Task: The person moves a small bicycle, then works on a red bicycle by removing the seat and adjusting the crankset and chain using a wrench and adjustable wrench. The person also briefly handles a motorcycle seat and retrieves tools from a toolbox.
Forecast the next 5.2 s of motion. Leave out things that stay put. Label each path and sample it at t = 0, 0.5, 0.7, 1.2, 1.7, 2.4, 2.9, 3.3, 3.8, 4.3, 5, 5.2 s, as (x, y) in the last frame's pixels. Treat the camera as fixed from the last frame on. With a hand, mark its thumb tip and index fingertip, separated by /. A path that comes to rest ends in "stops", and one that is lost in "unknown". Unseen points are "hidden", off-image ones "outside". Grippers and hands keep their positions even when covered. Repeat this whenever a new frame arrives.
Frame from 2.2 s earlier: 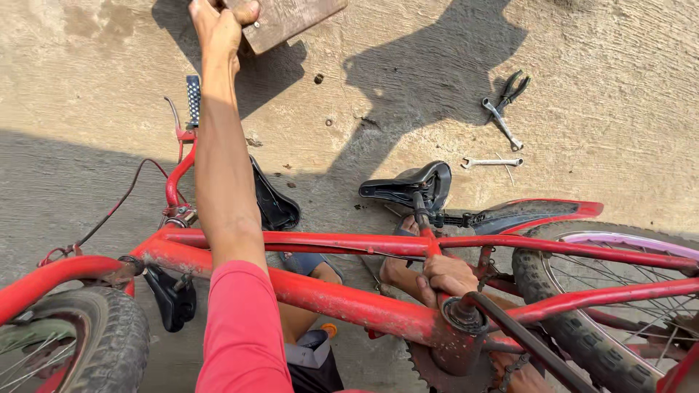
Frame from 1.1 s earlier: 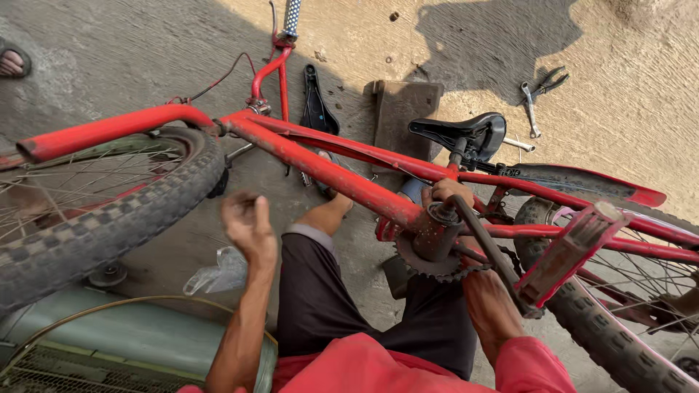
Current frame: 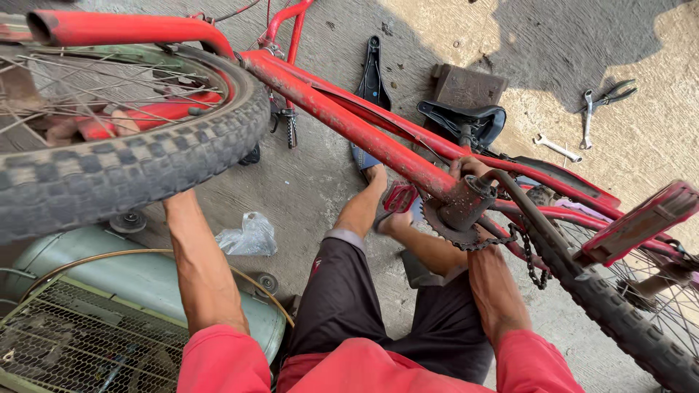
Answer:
red bicycle: (366, 136) (394, 118) (320, 91) stops
black saddle with silver seatpost: (251, 154) (251, 154) (251, 154) (242, 135) (200, 222) outside outside hidden hidden hidden hidden hidden
black saddle without post: (372, 79) (372, 79) (372, 79) (374, 74) (292, 162) outside hidden hidden hidden hidden hidden hidden
left hand: (143, 101)/(105, 91) (161, 127)/(84, 121) (166, 133)/(116, 127) (227, 105)/(205, 119) (157, 211)/(160, 224) outside unknown
right hand: (443, 167)/(459, 159) (408, 199)/(428, 184) (376, 178)/(386, 165) (323, 101)/(360, 55) (235, 167)/(254, 164) outside unknown

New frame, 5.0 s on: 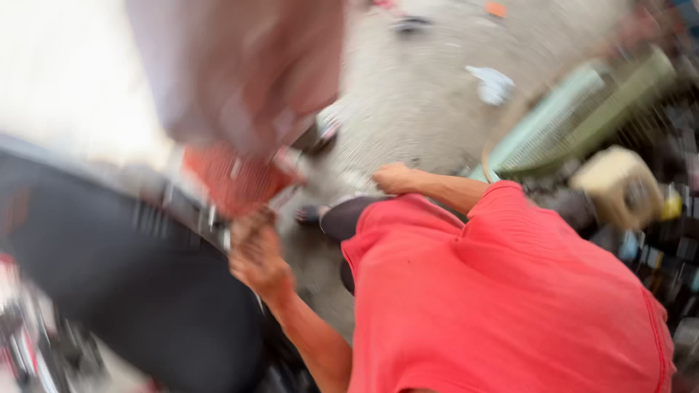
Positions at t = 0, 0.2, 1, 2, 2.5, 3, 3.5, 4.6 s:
left hand: (267, 236)/(257, 221) (397, 195)/(396, 188) outside outside outside outside outside outside
right hand: (371, 183)/(370, 178) (462, 132)/(463, 136) (566, 23)/(564, 30) outside outside outside outside outside

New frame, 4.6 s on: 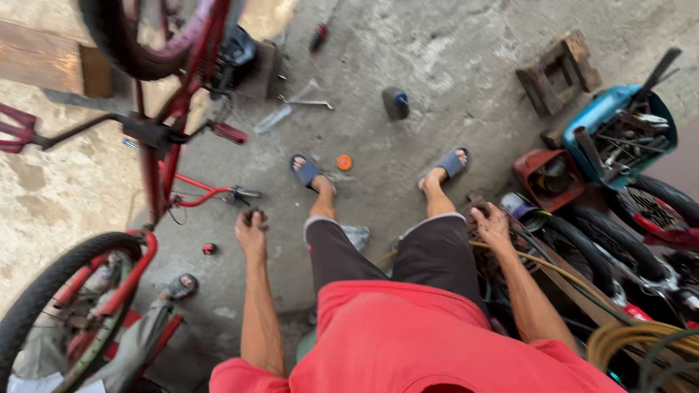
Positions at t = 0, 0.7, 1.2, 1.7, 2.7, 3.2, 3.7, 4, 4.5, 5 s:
claw hammer with black grip: (653, 79) (653, 79) (653, 79) (653, 79) (653, 79) (681, 92) outside outside outside outside
thick silver metal tube: (593, 155) (593, 155) (593, 155) (593, 155) (615, 82) (618, 99) (622, 115) (621, 114) (619, 112) (610, 106)
left hand: (261, 212)/(261, 209) (465, 204)/(462, 198) (565, 161)/(578, 143) (572, 157)/(597, 144) (600, 112)/(598, 114) unknown
right hand: (472, 206)/(474, 202) (545, 243)/(542, 243) (568, 165)/(562, 165) (560, 169)/(555, 166) (579, 165)/(587, 162) (570, 175)/(570, 180) (572, 152)/(586, 140) (596, 166)/(598, 162) (576, 152)/(581, 144) (571, 146)/(570, 146)

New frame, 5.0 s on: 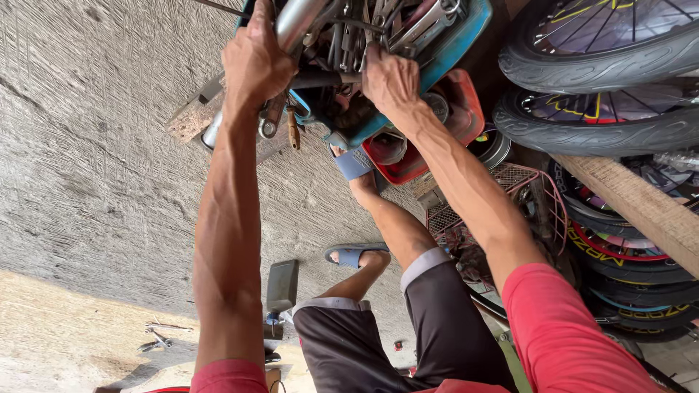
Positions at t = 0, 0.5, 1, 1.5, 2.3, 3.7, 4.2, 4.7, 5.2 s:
claw hammer with black grip: (322, 80) (319, 90) (334, 112) (428, 245) (230, 334) outside outside outside outside
silver combination wrench: hidden hidden hidden (562, 180) (297, 295) outside outside outside outside
thick silver metal tube: (278, 46) (279, 39) (274, 23) (347, 63) (333, 65) (333, 65) (333, 65) (333, 65) hidden
left hand: (277, 48)/outside (287, 47)/outside (287, 48)/outside (402, 199)/(375, 143) (296, 280)/(296, 276) outside outside outside outside
right hand: (366, 57)/(367, 49) (350, 59)/(367, 70) (362, 93)/(378, 80) (476, 181)/(492, 179) (300, 296)/(280, 259) outside outside outside outside

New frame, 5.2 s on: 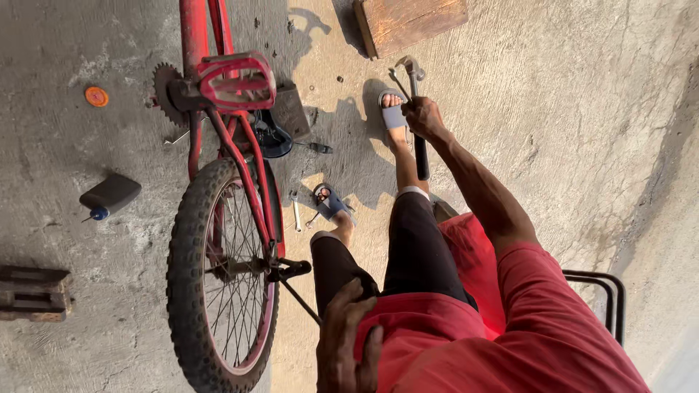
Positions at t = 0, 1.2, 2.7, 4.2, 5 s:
claw hammer with black grip: (418, 118) (381, 19) outside (350, 58) outside
silver combination wrench: (404, 91) (254, 11) (272, 155) (285, 146) (276, 93)
left hand: (373, 327)/(368, 305) (265, 87)/(266, 99) (265, 176)/(267, 184) (282, 156)/(289, 165) (216, 60)/(221, 97)
right hand: (401, 101)/(402, 111) outside (293, 115)/(276, 98) (378, 72)/(364, 47) (247, 154)/(231, 118)

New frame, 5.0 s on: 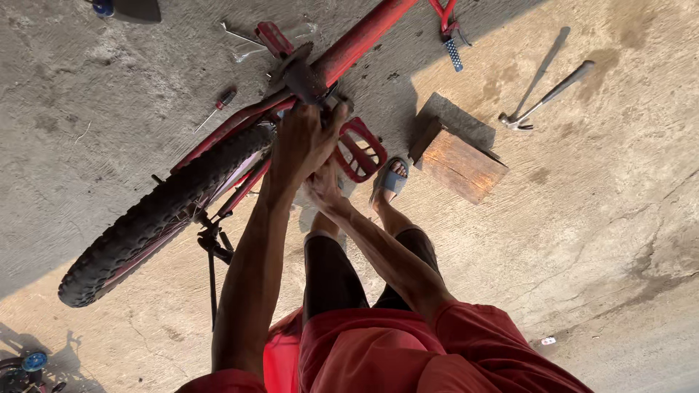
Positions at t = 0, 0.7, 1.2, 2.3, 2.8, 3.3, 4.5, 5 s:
silver combination wrench: (350, 149) (407, 133) (426, 73) (440, 74) (384, 143) (369, 142) (364, 136) (366, 137)
left hand: (345, 103)/(320, 116) (290, 72)/(300, 66) (301, 76)/(306, 70) (299, 62)/(303, 71) (296, 66)/(300, 63) (290, 63)/(296, 71) (294, 78)/(297, 56) (290, 72)/(293, 78)
right hand: (290, 159)/(306, 124) (434, 165)/(432, 147) (470, 62)/(471, 52) (479, 28)/(464, 48) (390, 179)/(396, 168) (362, 154)/(349, 152) (355, 152)/(368, 136) (344, 169)/(350, 161)

